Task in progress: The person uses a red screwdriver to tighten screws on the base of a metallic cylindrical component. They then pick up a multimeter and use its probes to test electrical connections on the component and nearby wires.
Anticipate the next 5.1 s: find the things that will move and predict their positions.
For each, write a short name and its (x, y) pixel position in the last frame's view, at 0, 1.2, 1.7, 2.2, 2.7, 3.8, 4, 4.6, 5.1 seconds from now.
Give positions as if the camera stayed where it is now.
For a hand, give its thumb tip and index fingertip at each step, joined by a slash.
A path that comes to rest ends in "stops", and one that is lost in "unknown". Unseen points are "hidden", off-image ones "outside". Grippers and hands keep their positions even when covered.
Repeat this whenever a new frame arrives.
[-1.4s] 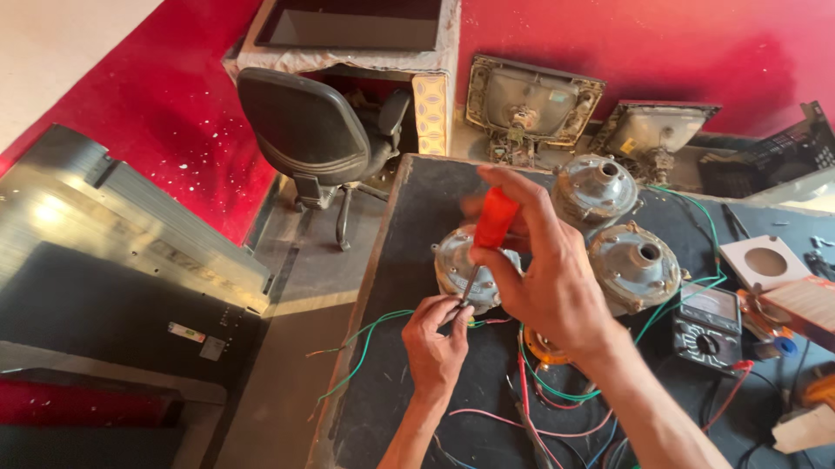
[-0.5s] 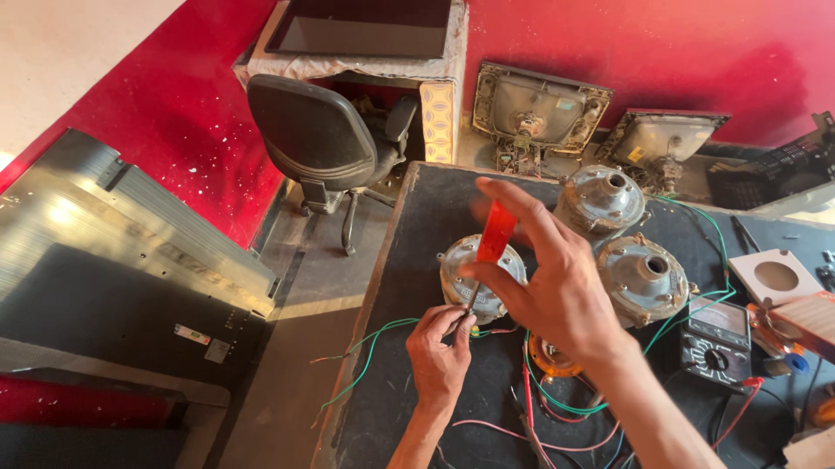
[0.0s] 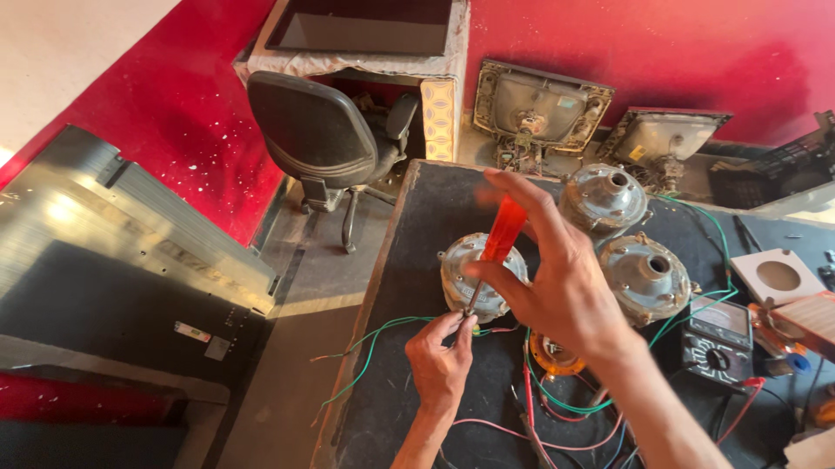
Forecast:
red-handled screwdriver: (497, 245) (499, 241) (496, 240) (495, 239) (489, 240) (623, 233) (638, 236) (670, 219) (556, 276)
left hand: (473, 317)/(464, 312) (470, 317)/(461, 312) (472, 317)/(464, 315) (473, 317)/(464, 315) (476, 316)/(468, 319) (557, 347)/(560, 344) (561, 354)/(562, 352) (560, 350)/(571, 338) (478, 217)/(485, 214)
right hand: (470, 271)/(501, 175) (469, 265)/(502, 170) (466, 262)/(496, 171) (471, 263)/(501, 174) (471, 264)/(499, 178) (611, 244)/(689, 164) (619, 258)/(702, 173) (646, 229)/(755, 160) (533, 271)/(538, 268)

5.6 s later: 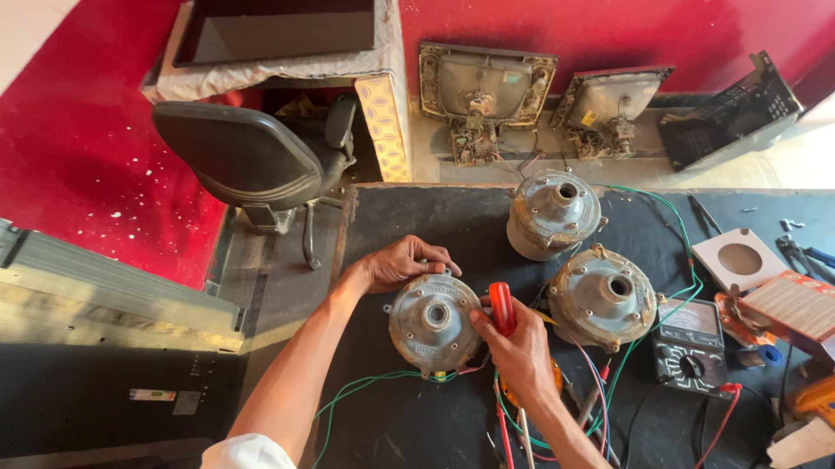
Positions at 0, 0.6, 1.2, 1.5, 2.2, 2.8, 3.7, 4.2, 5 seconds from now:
red-handled screwdriver: (502, 310) (501, 305) (501, 307) (500, 308) (504, 218) (487, 217) (475, 208) (472, 211) (470, 199)
left hand: (446, 271)/(456, 275) (439, 262)/(449, 260) (450, 270)/(452, 265) (455, 273)/(456, 268) (448, 273)/(457, 264) (449, 271)/(457, 263) (446, 272)/(456, 261) (453, 280)/(457, 269) (464, 290)/(464, 265)
right hand: (473, 315)/(484, 311) (470, 315)/(480, 308) (470, 312)/(484, 311) (471, 314)/(484, 309) (487, 221)/(524, 149) (469, 223)/(498, 153) (455, 220)/(488, 140) (448, 222)/(461, 132) (435, 217)/(461, 122)

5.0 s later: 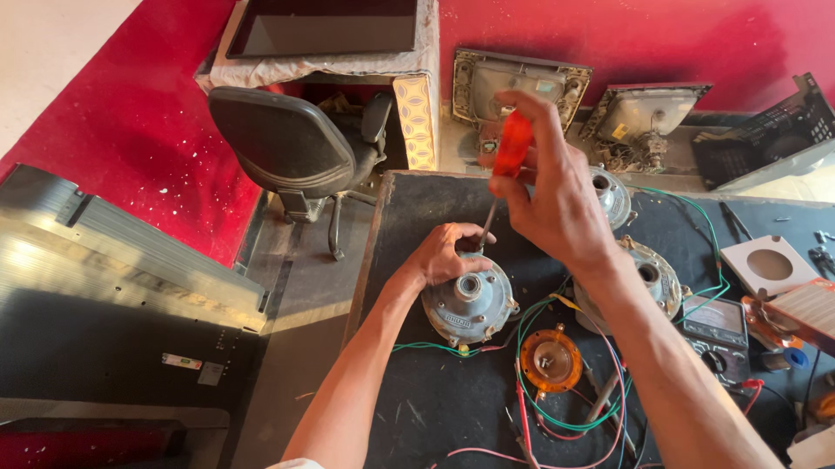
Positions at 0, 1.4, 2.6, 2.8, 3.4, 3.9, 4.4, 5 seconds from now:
red-handled screwdriver: (508, 162) (499, 166) (508, 164) (506, 166) (492, 168) (613, 152) (714, 242) (689, 239)
left hand: (486, 267)/(488, 245) (483, 263)/(477, 256) (485, 265)/(479, 258) (484, 266)/(478, 258) (484, 265)/(478, 258) (442, 252)/(442, 251) (546, 368)/(548, 362) (567, 375)/(562, 367)
right hand: (473, 178)/(506, 89) (468, 182)/(500, 84) (474, 182)/(508, 92) (482, 181)/(504, 97) (487, 176)/(500, 107) (577, 180)/(667, 101) (673, 253)/(830, 211) (659, 255)/(804, 206)

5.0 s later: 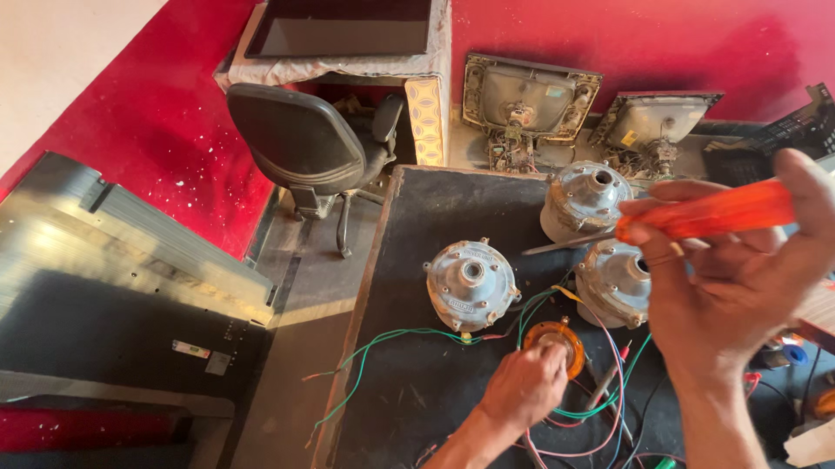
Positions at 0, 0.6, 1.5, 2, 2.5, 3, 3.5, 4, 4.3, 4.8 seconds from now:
red-handled screwdriver: (672, 221) (646, 238) (515, 237) (442, 210) (427, 203) (409, 190) stops
left hand: (563, 364)/(559, 357) (432, 319)/(433, 314) (425, 265)/(426, 255) (420, 270)/(423, 260) stops
right hand: (646, 238)/(774, 188) (624, 242)/(747, 200) (491, 246)/(555, 181) (428, 218)/(450, 154) (419, 214)/(423, 144) (390, 206)/(395, 119) (385, 208)/(392, 121) (389, 208)/(385, 124) (396, 203)/(395, 127) (394, 206)/(395, 125)

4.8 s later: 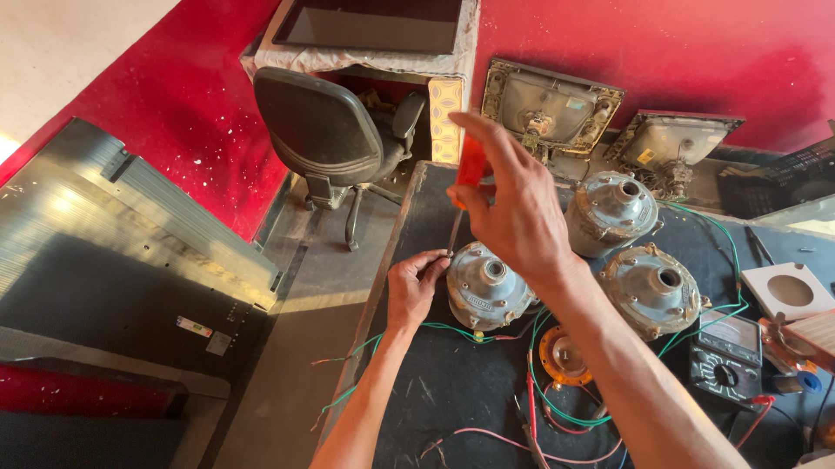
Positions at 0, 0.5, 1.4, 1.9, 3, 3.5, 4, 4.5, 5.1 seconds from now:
red-handled screwdriver: (467, 179) (472, 182) (468, 181) (470, 181) (494, 179) (733, 233) (729, 247) (725, 242) (722, 243)
left hand: (447, 261)/(446, 253) (445, 266)/(447, 257) (445, 265)/(445, 256) (445, 265)/(445, 254) (436, 259)/(435, 249) (589, 365)/(584, 364) (581, 358)/(582, 354) (549, 331)/(563, 328) (541, 298)/(541, 296)
right hand: (447, 194)/(459, 113) (444, 199)/(461, 111) (439, 202)/(465, 107) (446, 197)/(460, 112) (494, 180)/(505, 104) (705, 238)/(823, 177) (693, 255)/(795, 189) (696, 253)/(808, 191) (695, 249)/(809, 188)

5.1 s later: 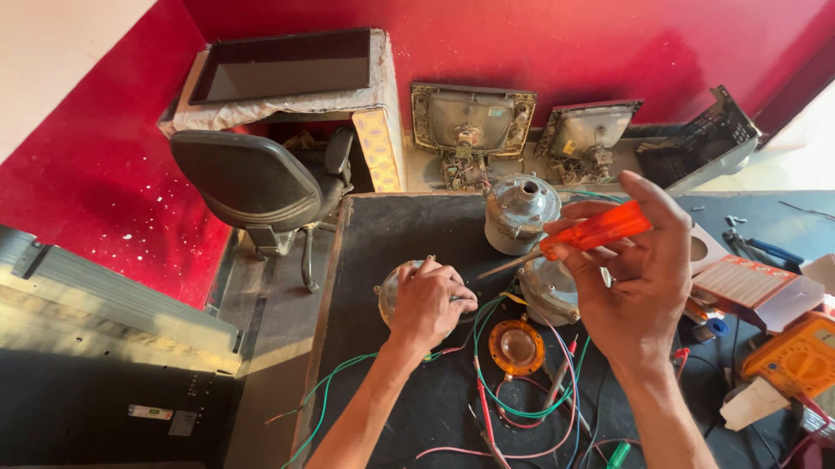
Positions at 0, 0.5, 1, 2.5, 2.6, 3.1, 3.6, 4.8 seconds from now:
red-handled screwdriver: (578, 237) (584, 243) (577, 244) (495, 247) (493, 243) (489, 244) (477, 243) (475, 239)
right hand: (561, 245)/(628, 179) (568, 249)/(636, 185) (559, 251)/(627, 186) (479, 261)/(487, 184) (469, 260)/(489, 178) (466, 258)/(486, 175) (462, 256)/(476, 177) (450, 248)/(469, 172)

